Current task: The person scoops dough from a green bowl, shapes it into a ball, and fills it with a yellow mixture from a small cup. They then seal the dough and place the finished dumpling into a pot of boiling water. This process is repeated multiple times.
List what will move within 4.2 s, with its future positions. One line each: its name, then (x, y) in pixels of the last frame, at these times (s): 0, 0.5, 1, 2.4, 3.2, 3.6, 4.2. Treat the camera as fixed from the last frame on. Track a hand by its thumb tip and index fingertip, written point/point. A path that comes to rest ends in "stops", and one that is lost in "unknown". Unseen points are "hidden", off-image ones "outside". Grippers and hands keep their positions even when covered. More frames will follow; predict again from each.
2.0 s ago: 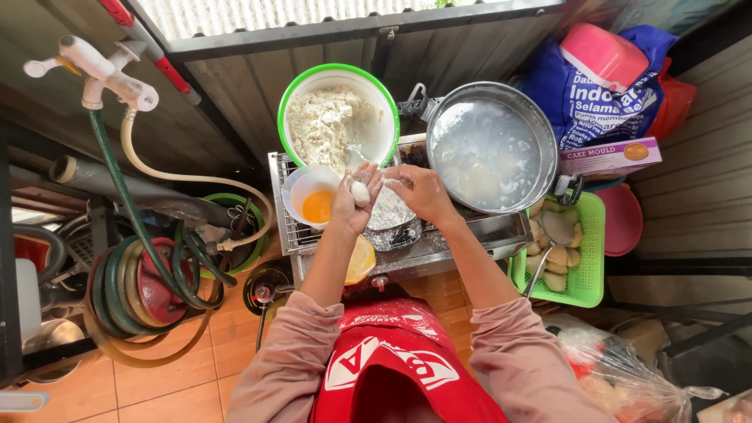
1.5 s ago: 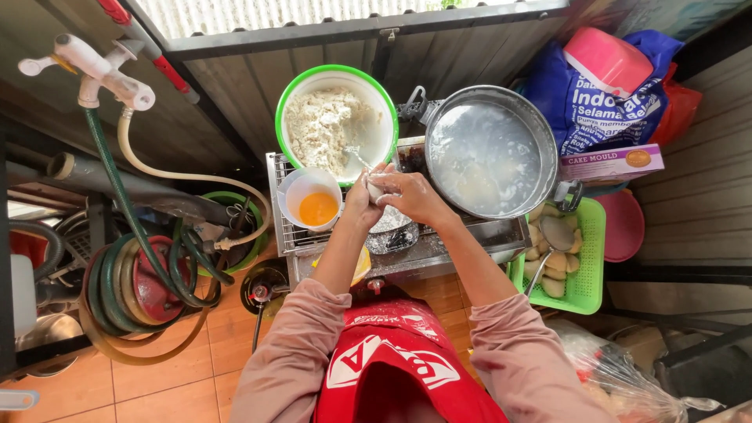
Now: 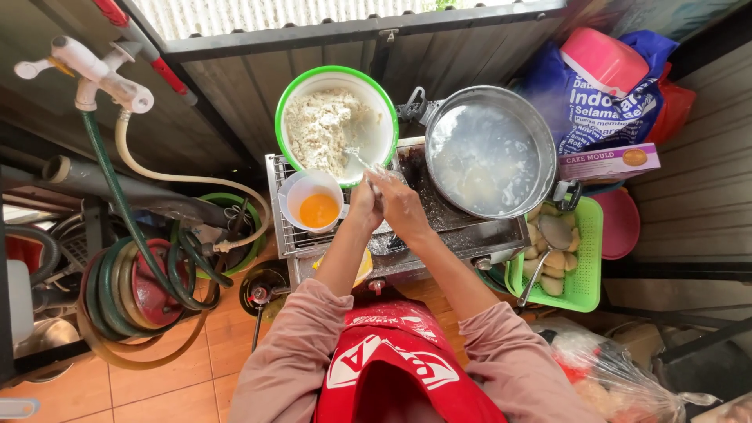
left hand: (363, 175)/(381, 175) (368, 170)/(384, 169) (363, 167)/(381, 164) (367, 168)/(379, 169) (370, 173)/(387, 166) (366, 167)/(390, 158) (369, 166)/(383, 164)

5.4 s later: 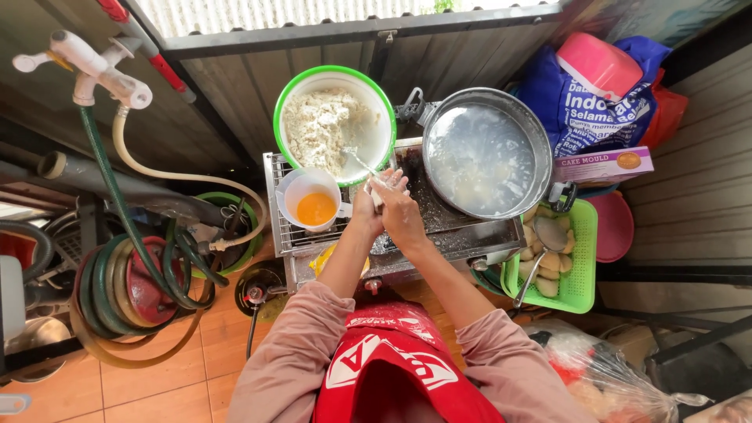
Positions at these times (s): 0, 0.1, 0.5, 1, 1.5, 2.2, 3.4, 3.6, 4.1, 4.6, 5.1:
left hand: (370, 175)/(392, 168) (369, 176)/(390, 168) (372, 170)/(388, 167) (368, 174)/(385, 169) (365, 164)/(387, 159) (366, 160)/(387, 165) (364, 168)/(390, 167) (364, 169)/(391, 164) (364, 174)/(391, 165) (367, 169)/(390, 173) (397, 194)/(387, 176)
right hand: (384, 192)/(371, 171) (385, 193)/(372, 172) (384, 193)/(372, 171) (379, 202)/(367, 180) (386, 193)/(373, 173) (385, 197)/(372, 177) (388, 197)/(373, 181) (377, 203)/(364, 186) (382, 196)/(369, 179) (393, 191)/(382, 170) (385, 186)/(379, 173)

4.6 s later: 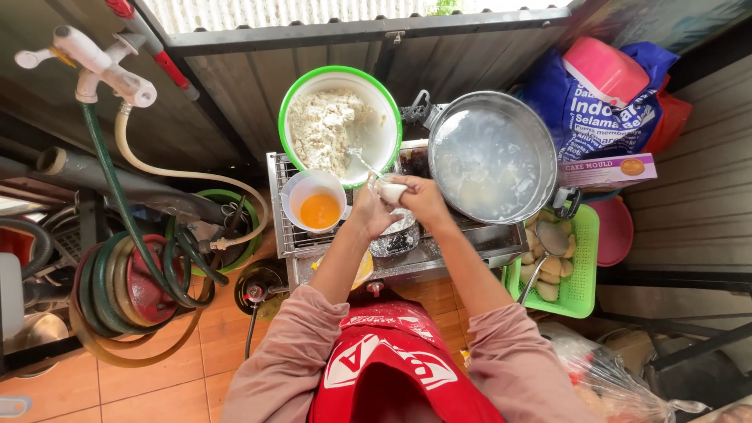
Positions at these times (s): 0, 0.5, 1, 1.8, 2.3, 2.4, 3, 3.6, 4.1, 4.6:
white dough dumpling: (391, 193) (390, 191) (349, 193) (266, 215) (287, 217) (291, 216) (300, 218) stops
clear plastic measuring cup of egg: (315, 202) (315, 202) (315, 202) (324, 194) (339, 187) (335, 192) (322, 202) stops
left hand: (371, 171)/(394, 175) (402, 197)/(391, 179) (374, 194)/(358, 195) (293, 209)/(281, 213) (312, 218)/(301, 217) (316, 217)/(302, 214) (322, 221)/(308, 212) (326, 221)/(315, 207) stops
right hand: (397, 194)/(387, 173) (390, 189)/(384, 176) (379, 166)/(376, 168) (355, 184)/(353, 174) (364, 162)/(364, 149) (354, 164)/(353, 154) (326, 169)/(334, 164) stops

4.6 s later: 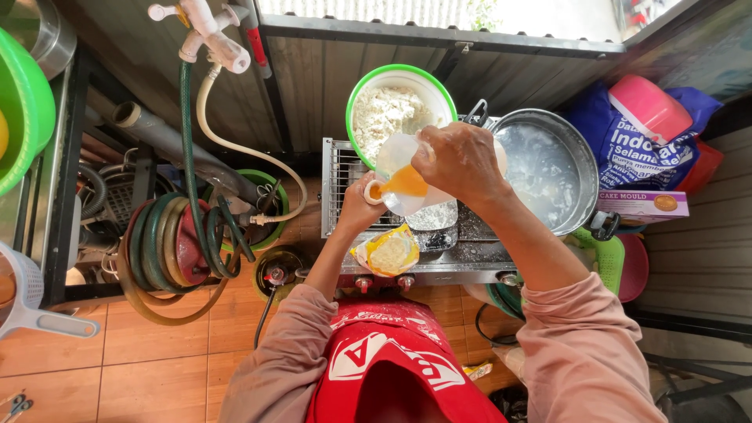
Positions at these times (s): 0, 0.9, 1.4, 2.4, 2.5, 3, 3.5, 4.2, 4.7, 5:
white dough dumpling: (375, 192) (356, 184) (326, 177) (395, 199) (398, 200) (402, 205) (404, 206) (405, 205) stops
clear plastic measuring cup of egg: (410, 174) (410, 170) (376, 181) (368, 183) stops
left hand: (399, 199)/(390, 184) (376, 187)/(366, 180) (356, 181)/(341, 179) (419, 222)/(416, 200) (423, 225)/(419, 202) (429, 226)/(427, 203) (435, 227)/(431, 205) (424, 222)/(425, 204) (426, 222)/(428, 202) (430, 223)/(431, 207)
right hand: (419, 146)/(425, 144) (438, 150)/(435, 145) (404, 183)/(404, 175) (407, 214)/(401, 177) (409, 214)/(403, 178) (409, 208)/(407, 192) (411, 209)/(409, 195) (391, 212)/(388, 203) (398, 210)/(395, 197) (405, 211)/(403, 187)

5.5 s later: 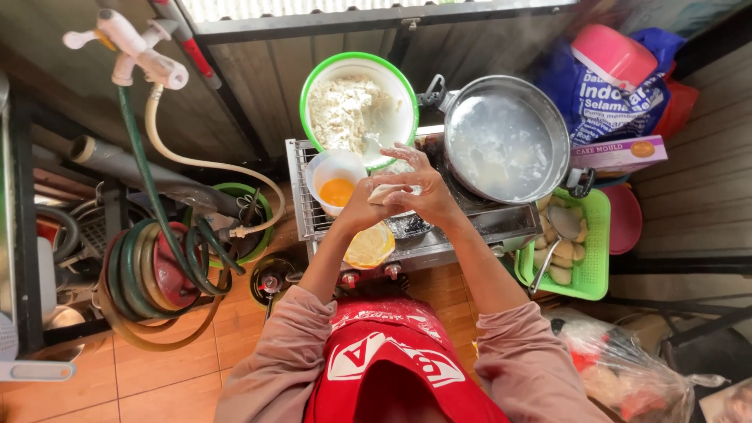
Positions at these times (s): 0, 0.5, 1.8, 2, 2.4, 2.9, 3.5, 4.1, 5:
white dough dumpling: (389, 194) (422, 178) (497, 150) (498, 145) (513, 134) (527, 150) (535, 133) hidden hidden
left hand: (409, 209)/(410, 192) (447, 194)/(439, 179) (518, 165)/(513, 151) (515, 159)/(510, 146) (523, 147)/(525, 132) (534, 166)/(540, 137) (541, 123)/(541, 94) (517, 127)/(521, 98) (308, 128)/(304, 118)
right hand: (381, 203)/(378, 179) (434, 179)/(432, 164) (552, 139)/(552, 123) (573, 146)/(572, 135) (578, 147)/(571, 140) (536, 146)/(524, 150) (525, 135)/(530, 128) (540, 108)/(546, 102) (378, 152)/(379, 143)

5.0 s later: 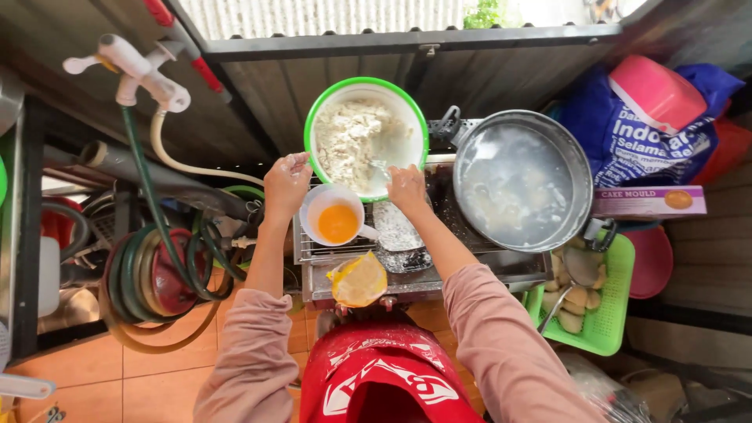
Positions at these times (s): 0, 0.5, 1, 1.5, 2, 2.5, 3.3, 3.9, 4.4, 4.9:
small metal spoon: (382, 168) (380, 164) (377, 175) (377, 184) (393, 174) (433, 219) (427, 240) stops
small lump of dough: hidden hidden hidden (365, 184) (379, 167) (417, 209) (422, 233) (423, 235) (418, 223) (416, 222)
left hand: (309, 167)/(306, 155) (316, 173)/(305, 151) (322, 173)/(307, 146) (323, 175)/(306, 148) (315, 168)/(301, 150) (395, 228)/(396, 204) (426, 268)/(409, 222) (425, 261)/(415, 219) (421, 265)/(410, 221) (419, 260)/(403, 225)
right hand: (387, 184)/(389, 173) (392, 172)/(390, 170) (387, 182)/(385, 180) (392, 185)/(391, 185) (409, 185)/(405, 178) (442, 232)/(439, 226) (435, 252)/(434, 246) stops

